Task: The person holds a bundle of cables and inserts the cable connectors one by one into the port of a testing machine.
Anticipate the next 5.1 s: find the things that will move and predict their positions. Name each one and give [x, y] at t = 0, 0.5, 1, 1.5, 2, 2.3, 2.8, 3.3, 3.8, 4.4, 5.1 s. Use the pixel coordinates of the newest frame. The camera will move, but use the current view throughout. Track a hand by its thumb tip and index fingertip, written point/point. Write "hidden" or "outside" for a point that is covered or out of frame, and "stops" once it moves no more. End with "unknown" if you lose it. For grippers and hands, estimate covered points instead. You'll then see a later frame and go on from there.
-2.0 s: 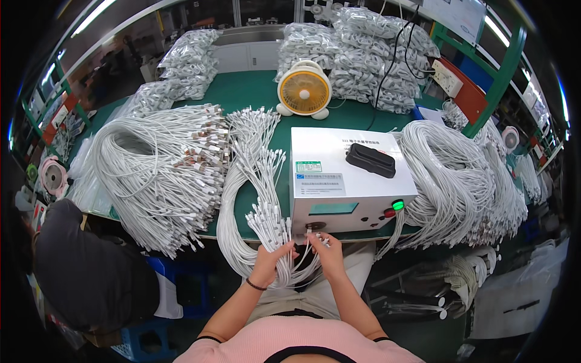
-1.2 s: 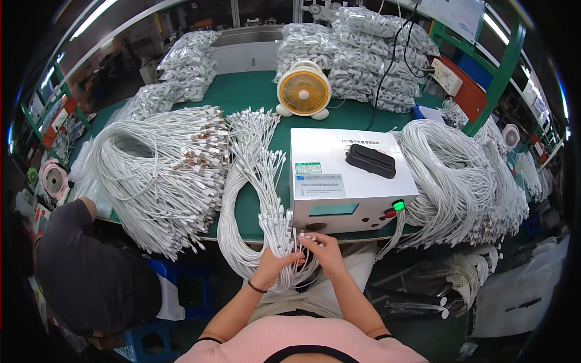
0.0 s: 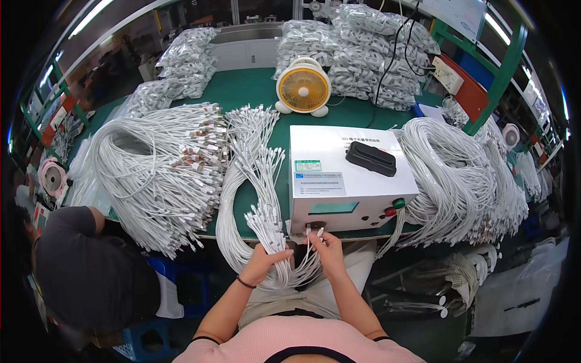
left hand: [291, 254]/[288, 249] [292, 237]/[289, 229] [288, 239]/[287, 232] [293, 236]/[291, 229] [295, 244]/[296, 236] [296, 237]/[296, 227] [298, 238]/[297, 227] [296, 239]/[295, 230] [299, 242]/[299, 234] [294, 240]/[294, 231] [297, 246]/[296, 235]

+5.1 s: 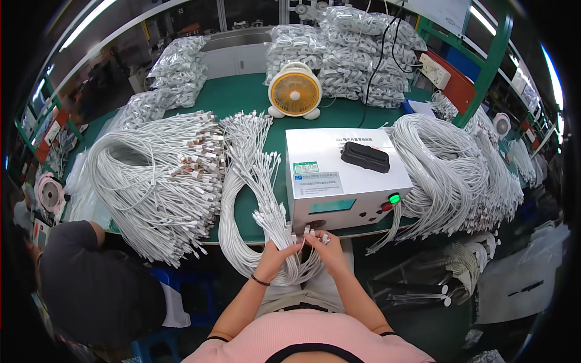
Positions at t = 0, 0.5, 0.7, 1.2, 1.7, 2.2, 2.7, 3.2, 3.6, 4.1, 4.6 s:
left hand: [299, 245]/[297, 235] [298, 239]/[296, 231] [299, 238]/[296, 231] [290, 236]/[291, 233] [291, 236]/[290, 231] [295, 237]/[295, 231] [297, 243]/[294, 236] stops

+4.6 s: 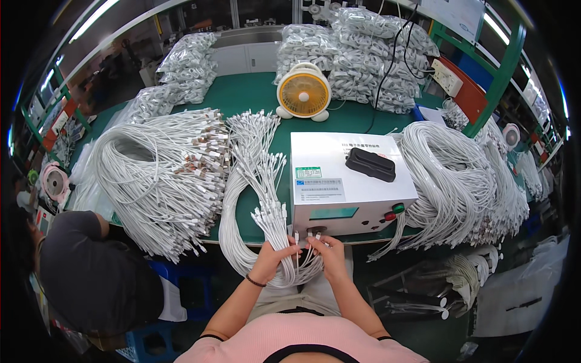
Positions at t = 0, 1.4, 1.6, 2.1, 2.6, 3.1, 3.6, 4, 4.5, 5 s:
left hand: [296, 246]/[295, 243] [298, 248]/[296, 244] [297, 253]/[294, 247] [290, 239]/[292, 237] [295, 251]/[296, 244] [291, 245]/[292, 240] [295, 254]/[295, 247] [293, 243]/[291, 238] [291, 246]/[290, 242] [287, 240]/[286, 235]

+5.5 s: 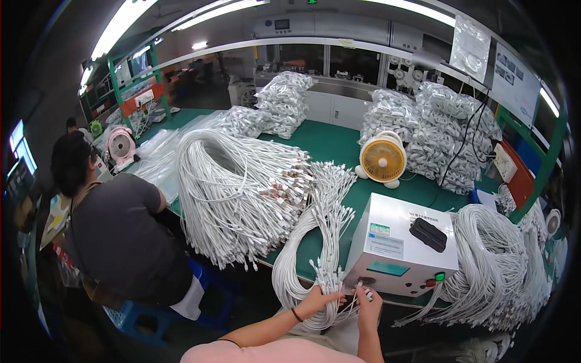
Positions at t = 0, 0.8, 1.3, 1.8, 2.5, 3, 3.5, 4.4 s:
bundle of white cables: [283, 287] [284, 287] [284, 285] [290, 259] [291, 260] [287, 276] [285, 281] [285, 280]
left hand: [342, 293]/[342, 288] [347, 291]/[347, 291] [341, 286]/[342, 284] [330, 297]/[339, 284] [336, 298]/[339, 289] [337, 288]/[338, 285] [340, 291]/[340, 286] [343, 296]/[343, 290]

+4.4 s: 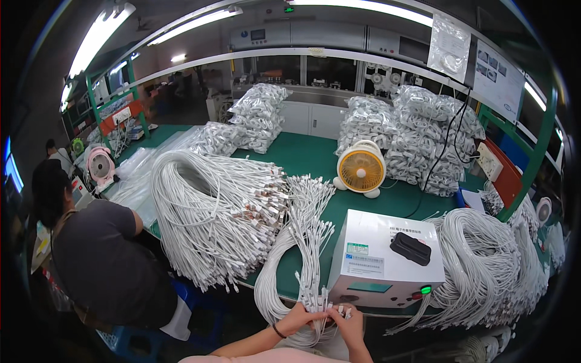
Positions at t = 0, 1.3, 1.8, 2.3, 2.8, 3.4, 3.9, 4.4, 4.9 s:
right hand: [332, 308]/[331, 308] [343, 305]/[341, 306] [342, 304]/[340, 306] [339, 305]/[340, 305] [340, 305]/[341, 304] [341, 305]/[342, 304] [340, 305]/[341, 305] [339, 304]/[337, 306] [344, 299]/[343, 303]

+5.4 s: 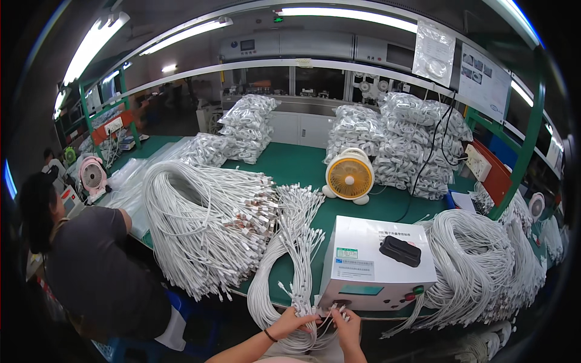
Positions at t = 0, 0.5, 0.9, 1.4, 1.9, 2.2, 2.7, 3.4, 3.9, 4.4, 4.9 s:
left hand: [317, 316]/[318, 310] [321, 311]/[320, 307] [320, 316]/[321, 312] [318, 310]/[320, 307] [324, 323]/[325, 323] [318, 325]/[320, 325] [313, 319]/[314, 317] [319, 312]/[320, 307] [319, 316]/[320, 311] [319, 310]/[320, 306] [320, 319]/[322, 314]

